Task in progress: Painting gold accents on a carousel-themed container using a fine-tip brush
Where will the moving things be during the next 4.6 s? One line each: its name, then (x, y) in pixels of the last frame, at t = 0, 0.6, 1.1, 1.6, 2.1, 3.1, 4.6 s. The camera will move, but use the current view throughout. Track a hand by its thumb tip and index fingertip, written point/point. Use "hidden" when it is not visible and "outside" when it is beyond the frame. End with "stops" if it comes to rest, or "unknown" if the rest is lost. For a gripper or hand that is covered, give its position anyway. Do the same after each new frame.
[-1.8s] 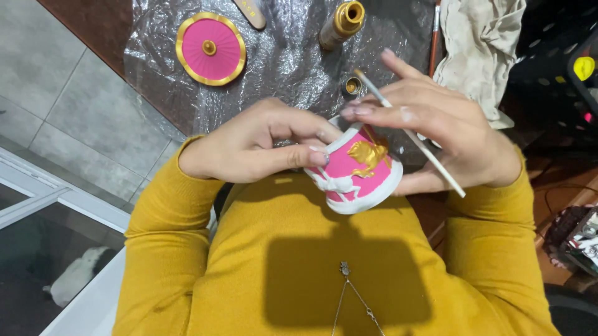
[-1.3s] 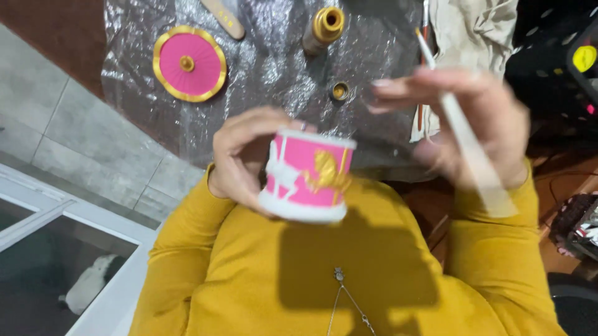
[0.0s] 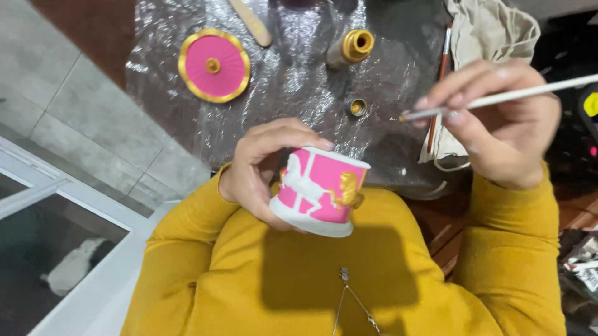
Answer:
pink and white carousel container: (318, 191) (332, 212) (323, 209) (320, 209) (319, 207) (319, 209) (317, 204)
white-handled fine-tip paintbrush: (505, 97) (532, 226) (508, 200) (495, 198) (492, 198) (482, 202) (486, 206)
left hand: (301, 217)/(321, 144) (347, 264)/(354, 167) (342, 262)/(345, 173) (345, 258)/(342, 176) (346, 255)/(340, 173) (341, 245)/(328, 188) (343, 249)/(339, 171)
right hand: (442, 111)/(449, 107) (448, 224)/(438, 221) (424, 216)/(420, 206) (417, 213)/(414, 204) (415, 211)/(412, 204) (408, 216)/(399, 208) (410, 218)/(397, 211)

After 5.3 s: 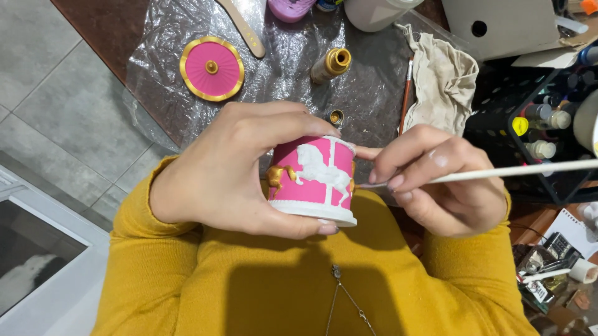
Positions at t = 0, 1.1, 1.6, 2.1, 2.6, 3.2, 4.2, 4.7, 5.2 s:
pink and white carousel container: (312, 179) (313, 180) (324, 175) (322, 177) stops
white-handled fine-tip paintbrush: (478, 175) (479, 188) (484, 179) (481, 176) (479, 179) (479, 176) (475, 173) (475, 176) (474, 179)
left hand: (336, 232)/(335, 143) (326, 231)/(336, 142) (316, 215)/(337, 126) (313, 215)/(335, 128) (314, 215)/(333, 128) (314, 215)/(334, 128) (320, 228)/(337, 133) stops
right hand: (406, 192)/(396, 188) (408, 197)/(399, 198) (422, 190)/(410, 188) (417, 187)/(407, 184) (415, 188)/(404, 186) (417, 188)/(406, 185) (413, 190)/(404, 184) (414, 195)/(403, 188) (413, 198)/(402, 191)

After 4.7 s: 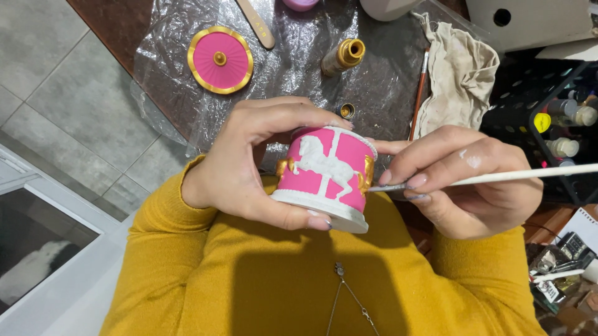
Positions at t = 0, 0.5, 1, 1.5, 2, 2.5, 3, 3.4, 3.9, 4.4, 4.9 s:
pink and white carousel container: (326, 176) (326, 177) (325, 177) (324, 178) (323, 181) (312, 187) (313, 185) (313, 185) (312, 185) (317, 173) (337, 141)
white-handled fine-tip paintbrush: (491, 177) (491, 180) (490, 180) (491, 180) (491, 177) (475, 194) (473, 195) (473, 198) (475, 206) (572, 103) (400, 162)
left hand: (324, 226)/(344, 129) (323, 226)/(344, 129) (324, 226)/(345, 129) (322, 228)/(343, 131) (330, 234)/(344, 135) (342, 237)/(340, 152) (340, 229)/(341, 154) (339, 227)/(341, 155) (334, 227)/(339, 151) (308, 214)/(302, 127) (338, 193)/(301, 154)
right hand: (425, 195)/(413, 187) (424, 198)/(413, 190) (423, 197)/(412, 191) (424, 195)/(414, 189) (430, 188)/(421, 181) (413, 200)/(406, 196) (404, 201)/(396, 201) (399, 205)/(393, 204) (410, 214)/(396, 211) outside/(555, 136) (372, 197)/(374, 113)

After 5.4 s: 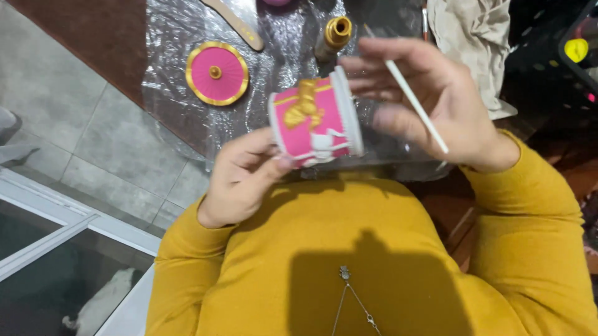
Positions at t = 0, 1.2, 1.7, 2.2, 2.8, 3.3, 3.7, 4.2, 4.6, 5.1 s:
pink and white carousel container: (314, 119) (297, 108) (311, 108) (327, 127) (318, 125) (317, 125) (317, 124) (314, 125) (309, 127) (308, 128)
white-handled fine-tip paintbrush: (408, 93) (387, 78) (492, 55) (470, 126) (420, 166) (421, 165) (425, 165) (438, 164) (428, 162) (423, 166)
left hand: (290, 159)/(303, 137) (278, 137)/(285, 115) (302, 151)/(312, 130) (315, 170)/(325, 149) (318, 173)/(317, 154) (320, 174)/(316, 157) (320, 172)/(313, 162) (322, 173)/(312, 164) (326, 171)/(314, 166) (328, 170)/(309, 173)
right hand: (383, 117)/(373, 43) (356, 85)/(356, 89) (452, 59)/(462, 58) (411, 140)/(417, 133) (368, 157)/(377, 148) (370, 155)/(378, 149) (371, 154)/(378, 149) (378, 157)/(388, 151) (367, 156)/(378, 146) (363, 157)/(373, 147)

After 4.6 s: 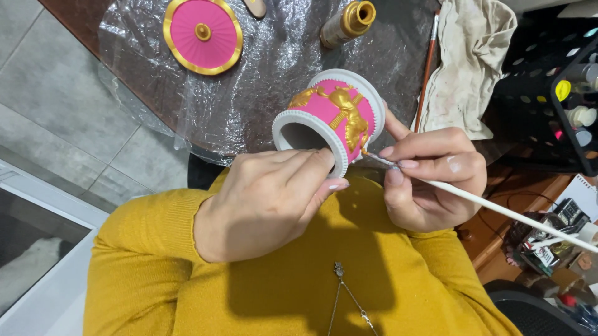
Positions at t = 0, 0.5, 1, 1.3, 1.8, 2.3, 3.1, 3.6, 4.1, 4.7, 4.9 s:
pink and white carousel container: (330, 122) (327, 122) (325, 122) (325, 122) (326, 123) (325, 123) (324, 122) (327, 121) (345, 112) (272, 106) (276, 103)
white-handled fine-tip paintbrush: (469, 196) (461, 198) (459, 199) (458, 203) (454, 200) (453, 204) (453, 206) (456, 211) (537, 202) (415, 114) (409, 112)
left hand: (342, 178)/(327, 170) (343, 177)/(320, 177) (342, 178)/(320, 179) (341, 176)/(321, 176) (337, 177)/(325, 166) (339, 178)/(325, 163) (337, 176)/(322, 168) (330, 177)/(324, 163) (312, 152)/(327, 124) (233, 151)/(249, 84) (249, 154)/(256, 96)
right hand: (394, 170)/(413, 164) (389, 170)/(405, 163) (386, 174)/(397, 167) (385, 176)/(397, 170) (395, 178)/(410, 171) (396, 176)/(407, 171) (394, 174)/(407, 169) (398, 180)/(405, 176) (489, 181)/(497, 173) (386, 100)/(390, 101) (377, 97)/(382, 99)

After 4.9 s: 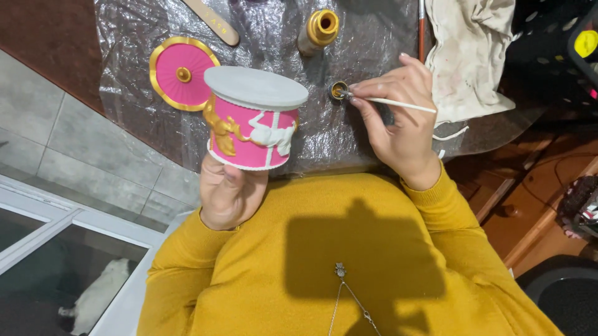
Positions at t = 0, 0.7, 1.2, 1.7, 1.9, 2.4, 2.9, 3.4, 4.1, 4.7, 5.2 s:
pink and white carousel container: (252, 119) (277, 115) (274, 149) (269, 157) (295, 124) (330, 158) (321, 167) stops
white-handled fine-tip paintbrush: (387, 101) (507, 146) (453, 230) (445, 225) (504, 197) (474, 139) (428, 131) (423, 118) (427, 125) (445, 181) (437, 176)
left hand: (233, 169)/(235, 116) (294, 176)/(291, 165) (288, 182)/(280, 122) (280, 179)/(288, 163) (281, 190)/(297, 173) (283, 153)/(321, 139) (282, 161)/(323, 155) (282, 159)/(320, 160) (283, 160)/(322, 153) (278, 159)/(322, 148) (276, 157)/(318, 149)
right hand: (352, 93)/(356, 94) (454, 146)/(464, 137) (392, 202)/(405, 216) (393, 209)/(408, 211) (456, 205)/(460, 192) (415, 166)/(405, 156) (364, 166)/(362, 158) (352, 157)/(355, 152) (355, 163)/(353, 158) (384, 189)/(375, 171) (375, 186)/(367, 170)

